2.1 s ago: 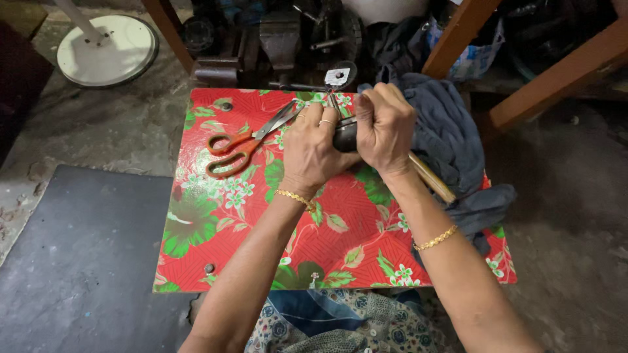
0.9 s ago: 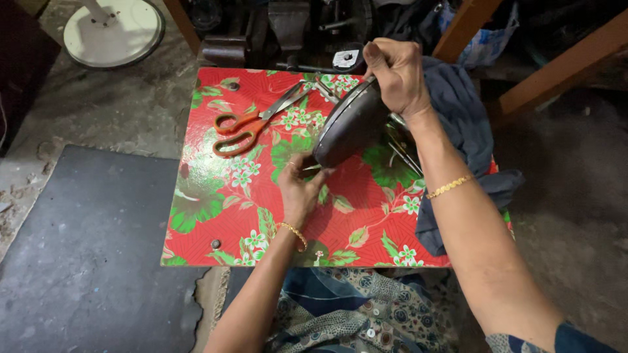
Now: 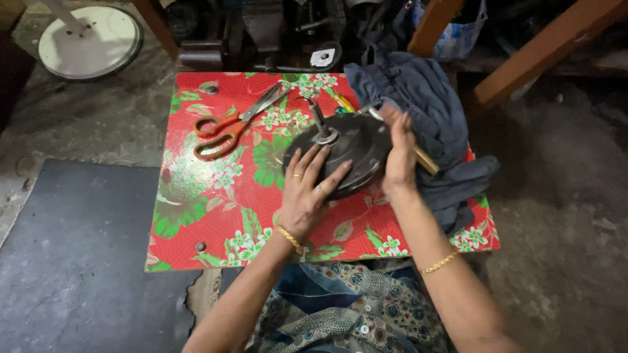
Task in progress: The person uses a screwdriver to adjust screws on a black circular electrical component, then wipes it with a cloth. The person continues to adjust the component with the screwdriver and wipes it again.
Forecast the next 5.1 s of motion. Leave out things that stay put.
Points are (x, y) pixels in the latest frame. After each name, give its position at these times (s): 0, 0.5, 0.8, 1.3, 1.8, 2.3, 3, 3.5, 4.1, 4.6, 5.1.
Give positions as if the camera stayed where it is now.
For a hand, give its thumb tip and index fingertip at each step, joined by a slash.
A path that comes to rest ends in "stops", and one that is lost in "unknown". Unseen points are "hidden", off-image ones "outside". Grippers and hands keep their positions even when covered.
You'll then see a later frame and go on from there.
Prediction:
black circular motor housing: (339, 154) (308, 144) (315, 147) (316, 153) (313, 149) (316, 145) (311, 154) stops
green-handled screwdriver: (345, 114) (345, 114) (345, 114) (345, 114) (345, 114) (345, 114) (359, 124) (378, 73) (378, 86) stops
left hand: (335, 201)/(347, 164) (313, 189)/(333, 157) (322, 153)/(284, 102) (343, 150)/(320, 114) (331, 141)/(303, 113) (332, 139)/(304, 111) (341, 154)/(296, 104) (349, 159)/(315, 112) stops
right hand: (405, 114)/(385, 106) (373, 119)/(345, 108) (349, 124)/(346, 111) (372, 109)/(378, 111) (359, 135)/(374, 126) (358, 131)/(371, 116) (354, 132)/(365, 126) (381, 77)/(401, 38) (388, 99)/(394, 68) stops

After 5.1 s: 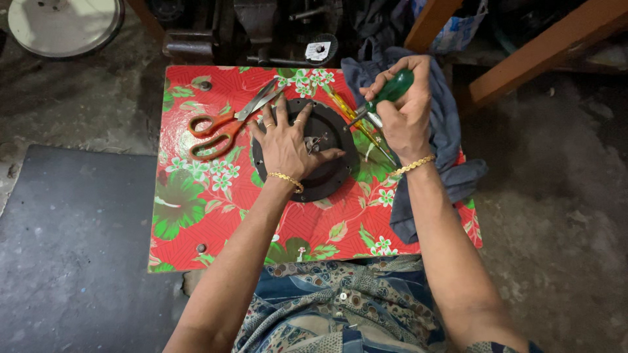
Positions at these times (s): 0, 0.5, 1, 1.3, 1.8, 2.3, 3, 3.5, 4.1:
green-handled screwdriver: (380, 99) (375, 102) (380, 106) (399, 108) (395, 111) (387, 119) (395, 125) (386, 122) (386, 121)
left hand: (341, 157)/(307, 106) (341, 153)/(308, 106) (333, 141)/(309, 103) (334, 139)/(310, 104) (331, 144)/(310, 107) (335, 147)/(321, 107) (336, 147)/(320, 109) (333, 146)/(317, 109) (337, 149)/(326, 111)
right hand: (384, 103)/(393, 73) (365, 81)/(387, 77) (378, 114)/(390, 93) (395, 108)/(418, 97) (399, 88)/(386, 92) (397, 77)/(390, 99) (465, 70)/(434, 87) (418, 55)/(394, 83) (366, 93)/(356, 117)

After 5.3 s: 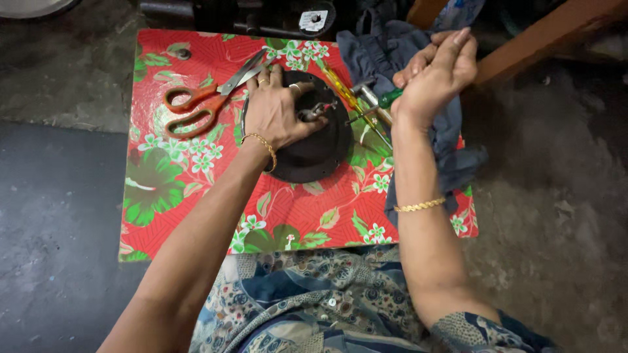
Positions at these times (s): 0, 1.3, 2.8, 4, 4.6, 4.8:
green-handled screwdriver: (388, 100) (391, 70) (370, 76) (367, 75) (370, 73) (372, 77)
left hand: (323, 124)/(310, 83) (312, 116)/(286, 82) (315, 116)/(289, 81) (317, 118)/(296, 84) stops
right hand: (468, 31)/(438, 44) outside outside/(385, 12) outside/(371, 9) outside/(388, 14) outside/(400, 14)

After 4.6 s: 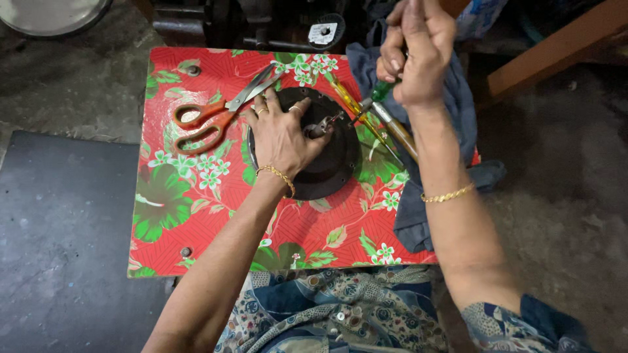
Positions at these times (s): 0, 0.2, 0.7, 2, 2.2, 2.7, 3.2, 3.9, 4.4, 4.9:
green-handled screwdriver: (380, 92) (382, 95) (391, 96) (389, 154) (404, 146) (377, 163) (376, 158) (400, 159) (390, 158) (407, 162)
left hand: (329, 133)/(306, 100) (328, 133)/(306, 99) (326, 132)/(304, 98) (331, 126)/(291, 91) (332, 135)/(300, 95) (329, 130)/(299, 95) (329, 128)/(298, 94) (330, 129)/(289, 95) (331, 132)/(289, 93) (331, 127)/(282, 102)
right hand: (421, 5)/(398, 32) (437, 8)/(412, 31) (479, 12)/(450, 24) (421, 91)/(403, 116) (457, 84)/(433, 119) (412, 102)/(390, 131) (408, 101)/(389, 134) (468, 116)/(430, 130) (455, 110)/(421, 120) (491, 125)/(449, 152)

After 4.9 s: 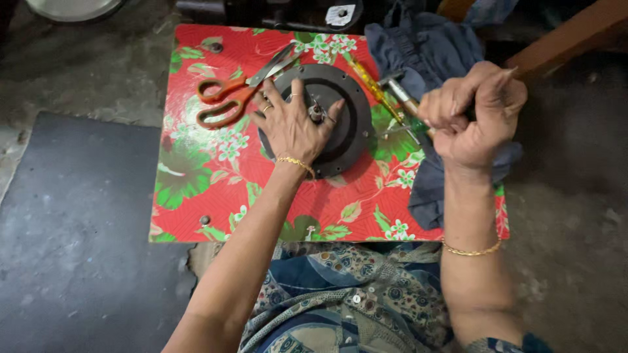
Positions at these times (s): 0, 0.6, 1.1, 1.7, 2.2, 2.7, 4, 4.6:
green-handled screwdriver: (417, 126) (402, 127) (400, 128) (400, 127) (395, 126) (411, 159) (407, 115) (404, 112)
right hand: (500, 83)/(457, 118) (464, 86)/(424, 119) (474, 85)/(428, 116) (473, 87)/(429, 117) (451, 83)/(416, 111) (372, 129)/(361, 141) (443, 70)/(433, 75) (460, 56)/(451, 56)

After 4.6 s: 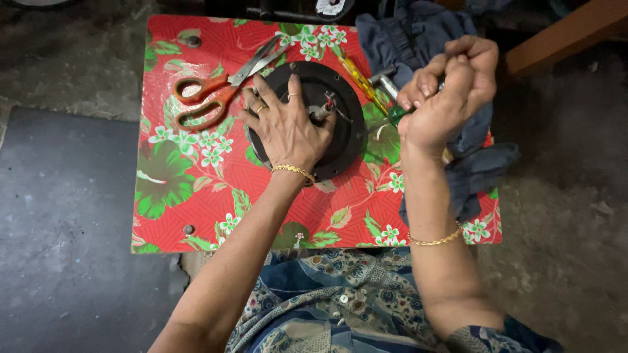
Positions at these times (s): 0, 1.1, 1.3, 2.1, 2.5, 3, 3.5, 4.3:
black circular motor housing: (308, 121) (304, 121) (306, 121) (307, 120) (304, 122) (294, 124) (299, 122) (303, 113)
green-handled screwdriver: (398, 115) (402, 118) (394, 118) (404, 112) (383, 97) (381, 96) (365, 81) hidden
left hand: (330, 116)/(289, 74) (327, 112)/(284, 74) (330, 116)/(286, 73) (328, 115)/(288, 73) (332, 109)/(280, 74) (303, 134)/(217, 85) (326, 120)/(271, 69) (321, 101)/(299, 75)
right hand: (461, 53)/(451, 54) (488, 44)/(422, 74) (464, 58)/(408, 75) (515, 46)/(472, 59) (419, 39)/(398, 56) (364, 77)/(372, 86) (367, 88)/(372, 93) (368, 87)/(375, 93)

